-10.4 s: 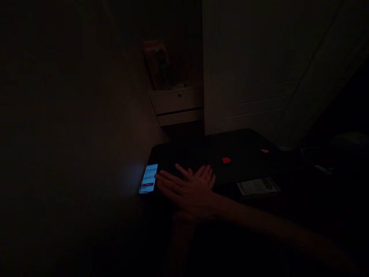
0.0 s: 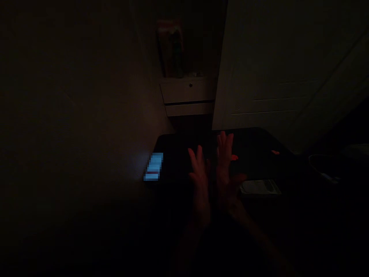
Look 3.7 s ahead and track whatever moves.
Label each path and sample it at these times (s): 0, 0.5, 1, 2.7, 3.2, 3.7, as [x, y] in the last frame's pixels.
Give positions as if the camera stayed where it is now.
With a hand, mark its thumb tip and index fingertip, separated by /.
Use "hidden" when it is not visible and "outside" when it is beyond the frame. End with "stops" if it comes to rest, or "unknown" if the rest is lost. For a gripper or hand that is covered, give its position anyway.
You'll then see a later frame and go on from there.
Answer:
left hand: [189, 163]/[190, 146] [187, 159]/[187, 138] [197, 159]/[196, 142] [191, 168]/[193, 152] unknown

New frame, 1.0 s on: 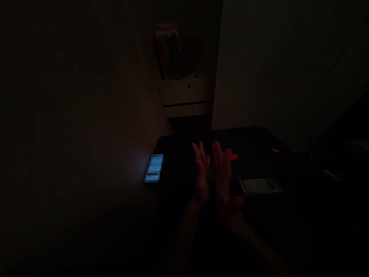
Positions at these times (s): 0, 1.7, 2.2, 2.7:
left hand: [195, 160]/[194, 143] [190, 168]/[192, 152] unknown

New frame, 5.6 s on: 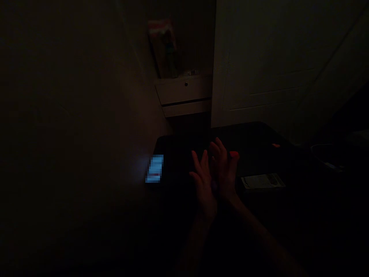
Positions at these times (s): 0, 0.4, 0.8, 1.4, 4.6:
purple clay ball: [215, 185] [203, 183] [195, 187] [198, 188] hidden
right hand: [239, 156]/[217, 140] [218, 169]/[210, 172] [199, 192]/[194, 180] [205, 193]/[197, 190] [223, 169]/[215, 144]

